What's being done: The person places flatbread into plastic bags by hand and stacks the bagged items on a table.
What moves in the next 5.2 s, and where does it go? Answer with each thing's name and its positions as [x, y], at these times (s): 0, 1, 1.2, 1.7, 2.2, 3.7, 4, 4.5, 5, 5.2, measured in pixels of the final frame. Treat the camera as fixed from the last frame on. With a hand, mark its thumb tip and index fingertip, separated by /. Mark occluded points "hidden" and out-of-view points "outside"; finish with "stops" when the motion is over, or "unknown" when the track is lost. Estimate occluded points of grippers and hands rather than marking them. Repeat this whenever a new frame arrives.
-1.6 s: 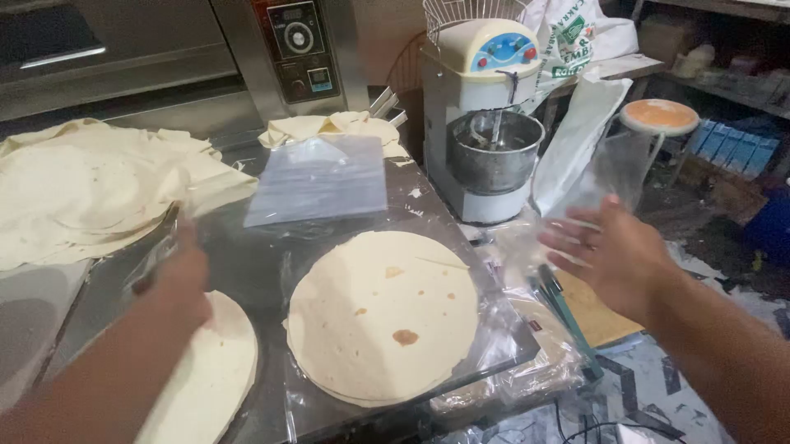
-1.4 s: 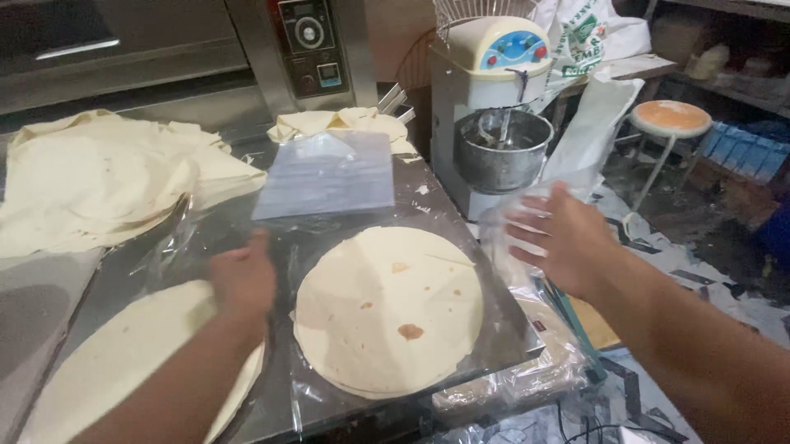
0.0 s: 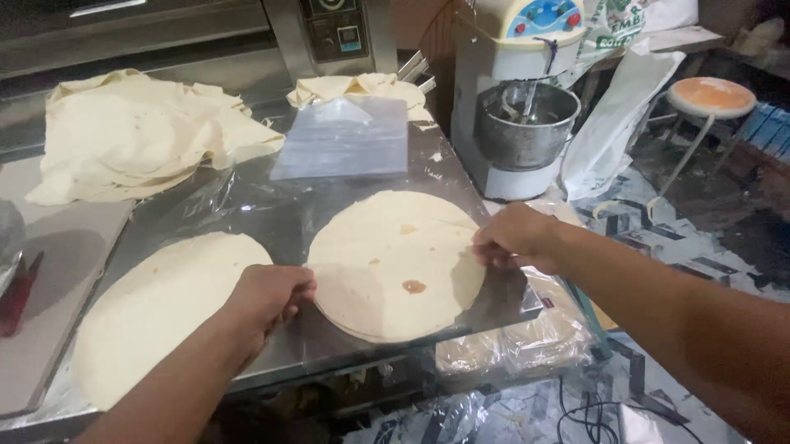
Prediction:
round pale flatbread: [170, 314] [170, 314] [170, 314] [170, 314] [150, 304] [182, 307] [203, 273] [344, 114] [419, 243] [440, 238]
clear plastic sheet: [395, 263] [396, 267] [362, 251] stops
left hand: [309, 275]/[310, 290] [285, 320]/[268, 326] [153, 380]/[109, 384] [62, 413]/[88, 394] [64, 398]/[70, 391] [122, 372]/[89, 355] [190, 299]/[151, 305] [238, 310]/[201, 293] [296, 225]/[338, 233] [361, 227]/[378, 229]
right hand: [476, 240]/[476, 250] [494, 263]/[516, 257] [425, 244]/[442, 227] [89, 395]/[130, 374] [64, 396]/[104, 376] [163, 254]/[166, 263] [214, 233]/[205, 240] [332, 54]/[326, 63] [482, 187]/[461, 192] [527, 202]/[513, 206]

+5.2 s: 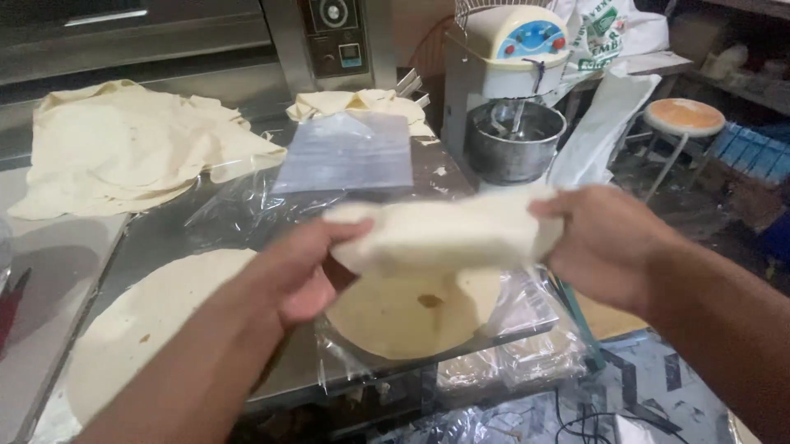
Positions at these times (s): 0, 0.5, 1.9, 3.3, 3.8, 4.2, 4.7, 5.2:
round pale flatbread: [444, 234] [417, 265] stops
clear plastic sheet: [253, 207] [253, 207] [253, 207] [345, 171] [397, 240] [409, 264] [411, 262] [397, 247]
left hand: [370, 224]/[384, 226] [362, 278]/[355, 280] [285, 300]/[273, 301] [296, 193]/[311, 171] [336, 217]/[340, 222] [337, 258]/[337, 267] [332, 309]/[326, 323] [212, 354]/[166, 351]
right hand: [531, 197]/[515, 202] [480, 257]/[478, 258] [374, 225]/[382, 225] [397, 192]/[387, 246] [463, 192]/[457, 199] [488, 234]/[486, 238] [509, 263]/[509, 276] [460, 248]/[480, 225]

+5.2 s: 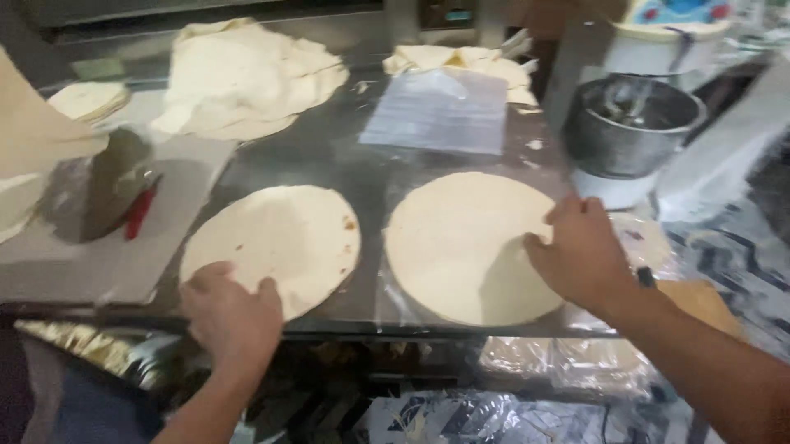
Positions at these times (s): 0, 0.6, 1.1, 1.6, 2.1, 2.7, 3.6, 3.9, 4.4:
round flatbread with brown spots: [272, 250] [272, 250] [240, 243] [257, 243] [390, 138] [516, 212] [491, 246] [490, 258] [476, 267]
left hand: [274, 287]/[239, 275] [173, 296]/[181, 293] [176, 291]/[170, 296] [205, 295]/[161, 270] [275, 278]/[244, 260] [430, 190]/[451, 211] [412, 244]/[411, 245] [406, 245]/[382, 231] [368, 235]/[364, 228]
right hand: [527, 244]/[556, 224] [185, 296]/[210, 288] [187, 293]/[200, 301] [231, 238]/[244, 244] [404, 66]/[398, 72] [619, 139]/[590, 153] [560, 253]/[560, 264] [553, 258]/[599, 249] [470, 145]/[496, 149]

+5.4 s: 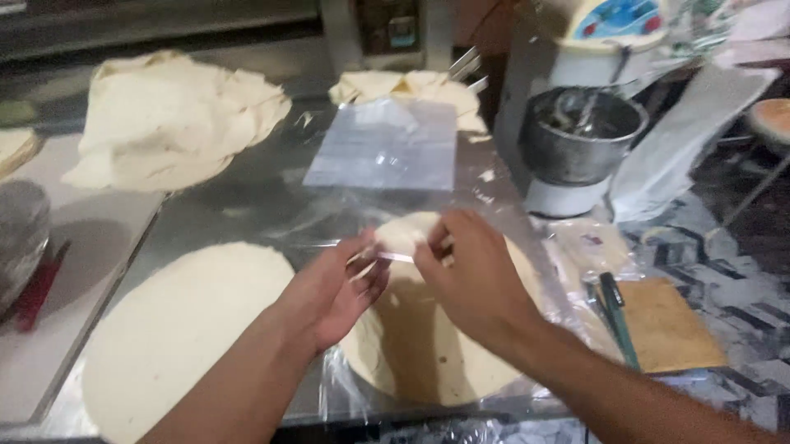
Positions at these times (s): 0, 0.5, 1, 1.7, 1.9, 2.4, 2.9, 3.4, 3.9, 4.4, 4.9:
clear plastic sheet: [383, 241] [393, 270] [429, 296] [253, 217] [202, 245] [67, 281] [407, 173] [469, 247] [446, 303] [445, 315] [393, 271]
left hand: [363, 228]/[382, 243] [421, 270]/[432, 275] [416, 238]/[406, 273] [6, 374]/[35, 355] outside [24, 318]/[61, 311] [347, 183]/[355, 206] [402, 206]/[412, 203] [372, 266]/[330, 252] [354, 344]/[317, 310] [218, 377]/[177, 376]
right hand: [419, 248]/[435, 248] [481, 279]/[511, 260] [461, 262]/[470, 276] [387, 110]/[383, 115] [361, 79]/[358, 87] [288, 194]/[312, 258] [556, 136]/[454, 210] [562, 204]/[538, 192] [543, 268]/[537, 277] [558, 329]/[555, 345] [485, 291]/[501, 284]

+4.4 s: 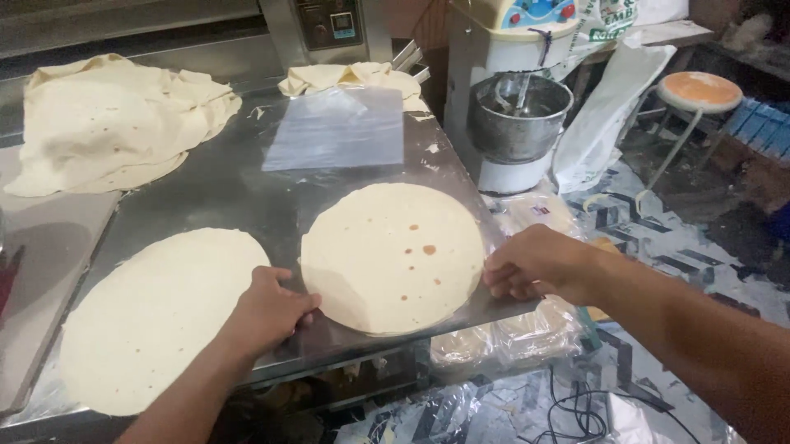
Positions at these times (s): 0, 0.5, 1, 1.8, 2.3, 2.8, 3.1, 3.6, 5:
round flatbread with small specks: [163, 317] [163, 317] [134, 316] [143, 303] [145, 298] [143, 303] [144, 301] [137, 302] [310, 85]
clear plastic sheet: [391, 258] [343, 226] stops
left hand: [316, 298]/[280, 277] [191, 347]/[150, 351] [54, 342]/[72, 345] [89, 342]/[65, 355] [103, 354]/[64, 353] [70, 344]/[85, 352] [61, 348]/[71, 346] [47, 363]/[66, 357] [166, 282]/[125, 284]
right hand: [486, 259]/[487, 273] [427, 239]/[441, 232] [104, 387]/[142, 354] [111, 355]/[125, 359] [118, 328]/[142, 338] [92, 358]/[120, 361] [48, 328]/[87, 339] [102, 323]/[99, 321] [296, 74]/[287, 90]

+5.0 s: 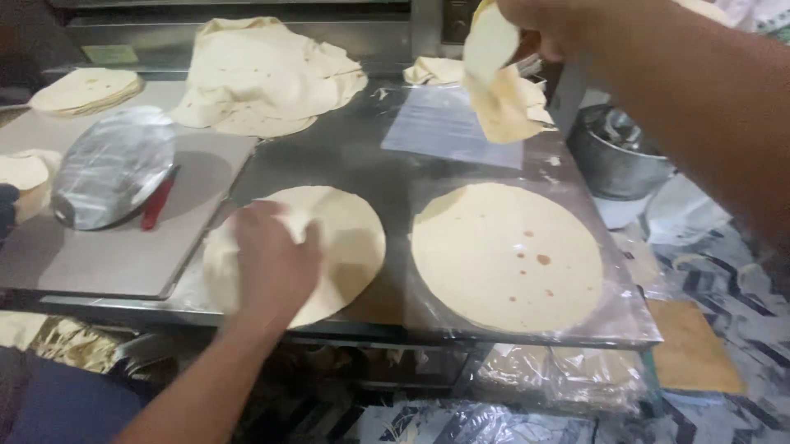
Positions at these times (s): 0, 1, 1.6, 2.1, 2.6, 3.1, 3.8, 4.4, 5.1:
round flatbread with small specks: [497, 72] [538, 248] [518, 256] stops
clear plastic sheet: hidden hidden hidden hidden [449, 116] [453, 120] [464, 277] [416, 233] [462, 187]
left hand: [315, 226]/[279, 218] [464, 251]/[455, 249] [307, 257]/[294, 240] [244, 280]/[221, 278] [225, 292]/[198, 289] [263, 251]/[247, 238] [406, 241]/[409, 257] [417, 229]/[428, 234] [259, 208]/[248, 235]
right hand: [491, 58]/[470, 72] [618, 266]/[601, 279] [527, 236]/[566, 211] [325, 264]/[337, 257] [455, 155]/[474, 142] [460, 120]/[465, 120] [499, 281]/[508, 275] [494, 225]/[504, 237] [641, 126]/[624, 125]

